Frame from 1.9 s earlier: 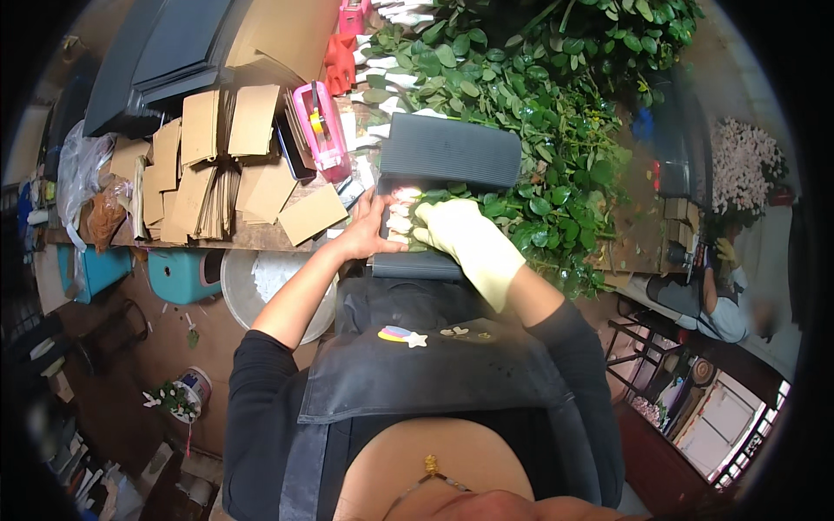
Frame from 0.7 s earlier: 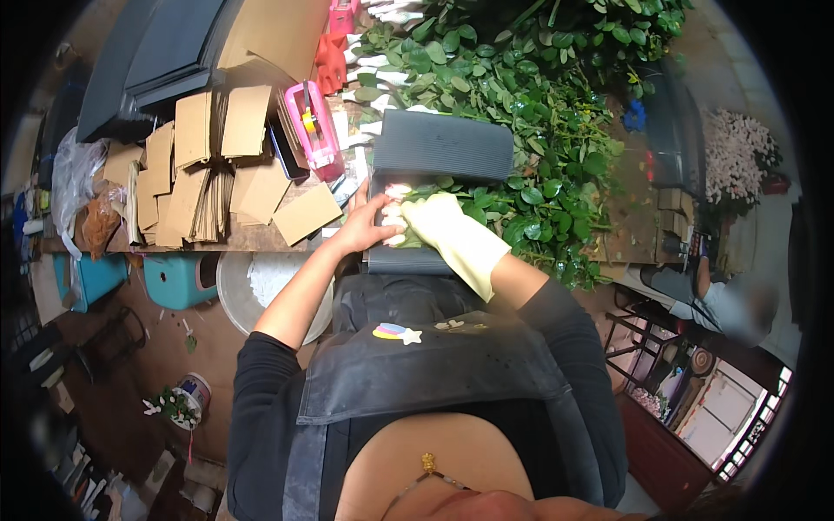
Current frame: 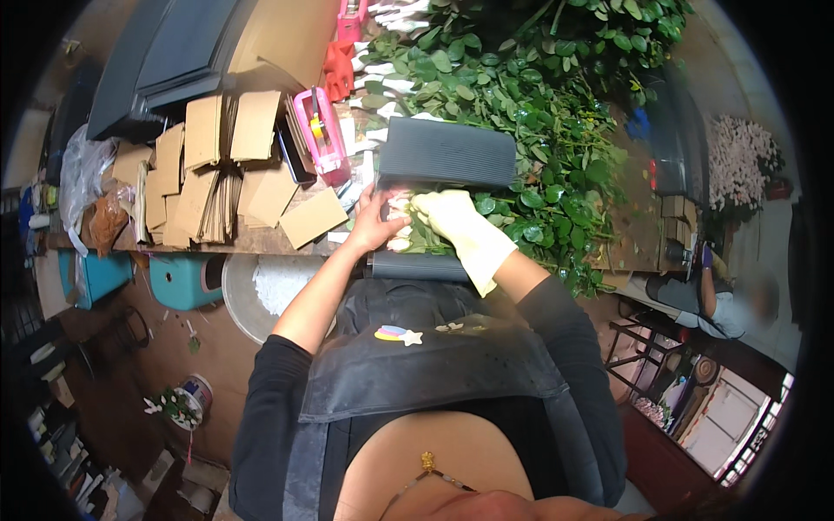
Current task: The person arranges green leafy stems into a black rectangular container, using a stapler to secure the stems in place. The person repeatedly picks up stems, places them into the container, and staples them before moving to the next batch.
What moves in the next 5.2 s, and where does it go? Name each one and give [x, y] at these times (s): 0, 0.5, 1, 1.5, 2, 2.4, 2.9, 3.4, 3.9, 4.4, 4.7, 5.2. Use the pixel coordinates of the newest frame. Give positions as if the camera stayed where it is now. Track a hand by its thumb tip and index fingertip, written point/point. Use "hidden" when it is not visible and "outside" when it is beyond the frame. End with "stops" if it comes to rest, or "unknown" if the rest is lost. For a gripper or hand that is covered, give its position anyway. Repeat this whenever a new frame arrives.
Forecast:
black corrugated wrapping sheet: [440, 186] [440, 186] [440, 186] [434, 222] [436, 224] [430, 213] [441, 194] [440, 208] [435, 200] stops
small brown cardboard piece: [313, 218] [313, 218] [313, 218] [313, 218] [313, 218] [313, 218] [309, 200] [414, 217] [409, 221] [409, 209] stops
leafy rose stem: hidden hidden hidden hidden hidden hidden hidden hidden hidden [509, 150] [458, 227] [476, 250]
left hand: [407, 221]/[389, 194] [401, 213]/[391, 201] [400, 210]/[389, 196] [391, 209]/[383, 187] [426, 245]/[438, 200] [426, 248]/[441, 204] [427, 227]/[444, 201] [395, 239]/[404, 205] [393, 234]/[392, 228] [390, 235]/[394, 227] [388, 252]/[394, 209] [400, 246]/[407, 222]
right hand: [420, 213]/[422, 213] [430, 209]/[413, 198] [454, 187]/[441, 167] [499, 210]/[487, 190] [445, 241]/[440, 211] [423, 268]/[422, 254] [320, 207]/[323, 203] [420, 225]/[419, 227] [421, 209]/[425, 213] [523, 151]/[522, 136] [525, 220]/[518, 206] [503, 129]/[507, 108]

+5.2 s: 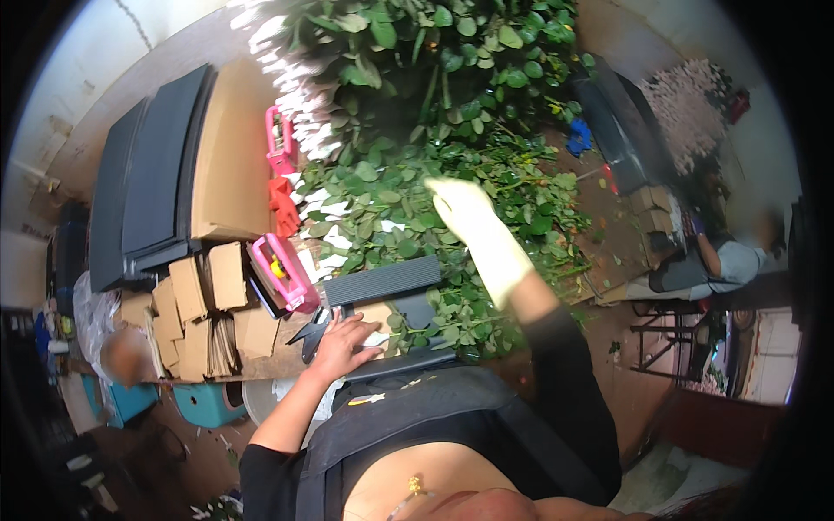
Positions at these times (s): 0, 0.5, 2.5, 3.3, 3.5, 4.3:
leafy rose stem: [450, 215] [413, 323] [446, 321] [446, 321] hidden hidden
leafy rose stem: hidden hidden hidden [411, 176] [445, 240] [439, 320]
right hand: [434, 217]/[432, 195] [454, 294]/[448, 295] [456, 127]/[450, 126] [472, 189]/[458, 166] [480, 231]/[479, 216] [485, 317]/[480, 299]

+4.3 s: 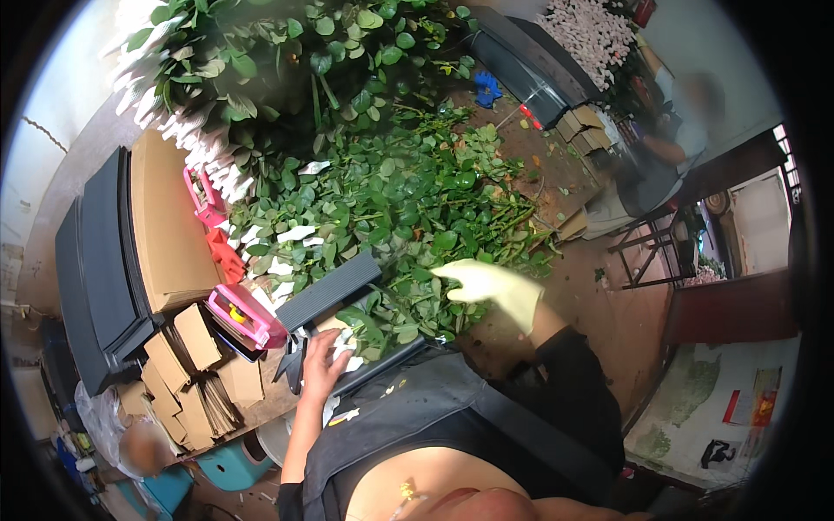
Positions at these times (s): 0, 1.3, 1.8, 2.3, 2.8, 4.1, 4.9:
leafy rose stem: hidden hidden [315, 168] [378, 194] [375, 298] [379, 289] [374, 297]
left hand: [351, 355]/[339, 331] [348, 345]/[335, 320] [351, 346]/[338, 323] [341, 324]/[338, 318] [346, 325]/[342, 311] [323, 314]/[327, 321] [335, 330]/[329, 344]
right hand: [450, 291]/[440, 276] [369, 208]/[364, 208] [329, 174]/[324, 163] [424, 192]/[411, 185] [399, 293]/[379, 265] [360, 304]/[366, 296] [364, 321]/[361, 301]

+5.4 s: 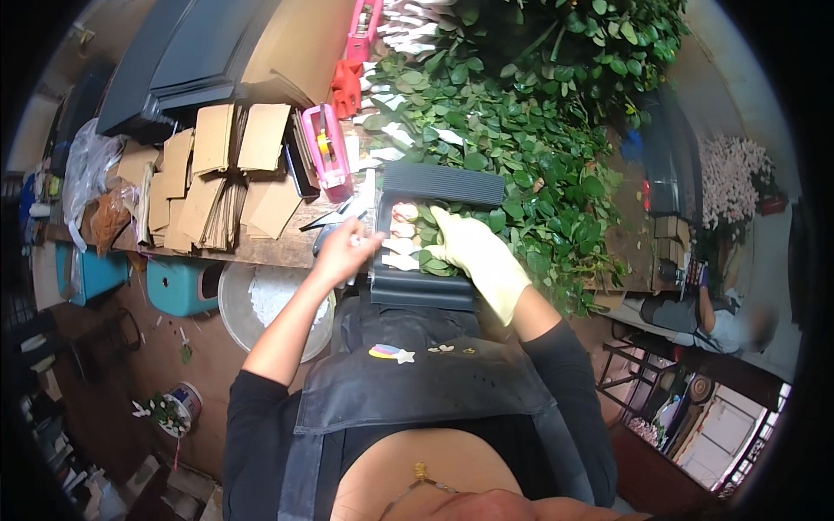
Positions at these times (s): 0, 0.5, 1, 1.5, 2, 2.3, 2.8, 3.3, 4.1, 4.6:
white foam bud sleeves: [361, 242] [325, 243] [390, 256] [292, 297] hidden hidden hidden hidden hidden hidden
left hand: [373, 236]/[359, 246] [333, 229]/[333, 240] [399, 252]/[390, 266] [305, 291]/[302, 290] [402, 272]/[393, 217] [401, 274]/[394, 220] [406, 260]/[399, 222] [409, 244]/[403, 228] [405, 228]/[393, 218] [406, 230]/[397, 215]
right hand: [431, 250]/[437, 209] [433, 248]/[437, 206] [427, 263]/[430, 256] [420, 260]/[425, 254] [409, 253]/[416, 246] [413, 252]/[417, 249] [418, 239]/[425, 235] [423, 230]/[430, 216] [446, 222]/[434, 211] [431, 227]/[426, 205]

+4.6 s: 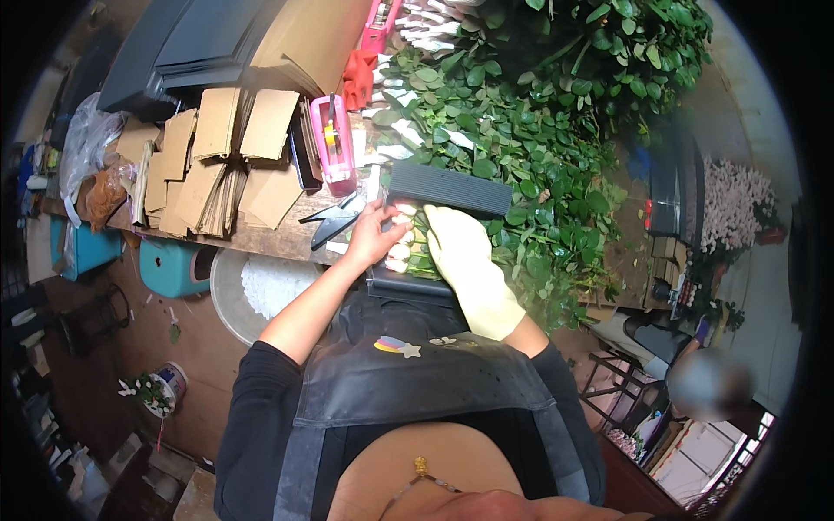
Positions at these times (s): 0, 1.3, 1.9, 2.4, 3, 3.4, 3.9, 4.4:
black corrugated wrapping sheet: [440, 214] [440, 235] [433, 230] [447, 206] [459, 209] [434, 233] stops
small brown cardboard piece: [274, 198] [274, 198] [274, 198] [274, 198] [262, 200] [321, 168] [417, 237] [409, 244]
left hand: [407, 229]/[399, 213] [403, 222]/[396, 211] [426, 254]/[440, 217] [428, 240]/[443, 213] [437, 239]/[453, 215] [431, 247]/[441, 218] [400, 248]/[414, 223] [401, 259]/[401, 249]
right hand: [433, 229]/[430, 207] [538, 318]/[506, 305] [434, 259]/[444, 250] [309, 231]/[303, 218] [272, 200]/[278, 199] [330, 175]/[330, 156] [427, 232]/[429, 245] [443, 203]/[446, 222]

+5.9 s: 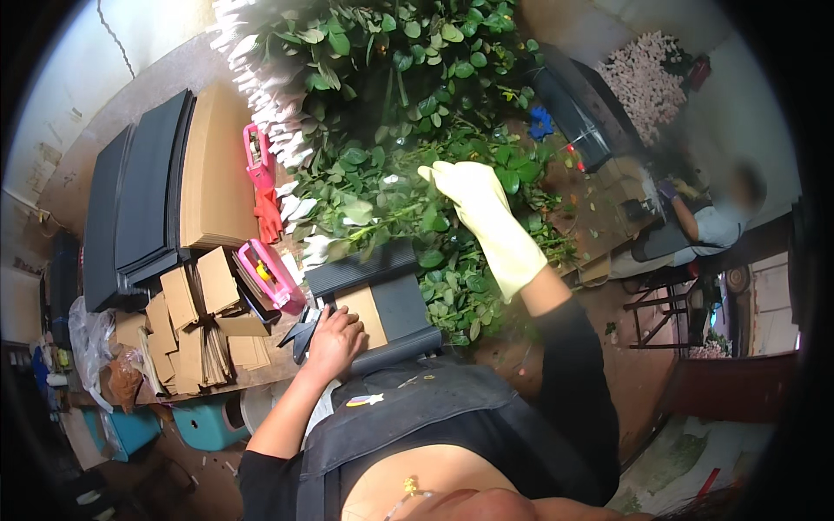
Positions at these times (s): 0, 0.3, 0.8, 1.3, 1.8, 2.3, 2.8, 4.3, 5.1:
leafy rose stem: [410, 211] [431, 195] [444, 321] [433, 324] [433, 324] [433, 324] [433, 324] [433, 324] hidden
leafy rose stem: hidden hidden [468, 176] [467, 175] [453, 302] [432, 305] [432, 305] [432, 305] hidden
leafy rose stem: hidden hidden hidden hidden hidden hidden [402, 190] [413, 139] [448, 303]
left hand: [363, 334]/[361, 324] [362, 336]/[361, 326] [363, 354]/[358, 329] [357, 357]/[352, 343] [356, 351]/[353, 307] [362, 349]/[363, 328] [365, 351]/[363, 335] [369, 342]/[371, 330] [366, 340]/[361, 311]
right hand: [441, 173]/[441, 182] [469, 171]/[458, 173] [461, 310]/[471, 314] [479, 178]/[475, 176] [452, 298]/[448, 300] [450, 279]/[436, 271] [412, 191]/[405, 191] [469, 114]/[465, 97] [507, 293]/[496, 284]

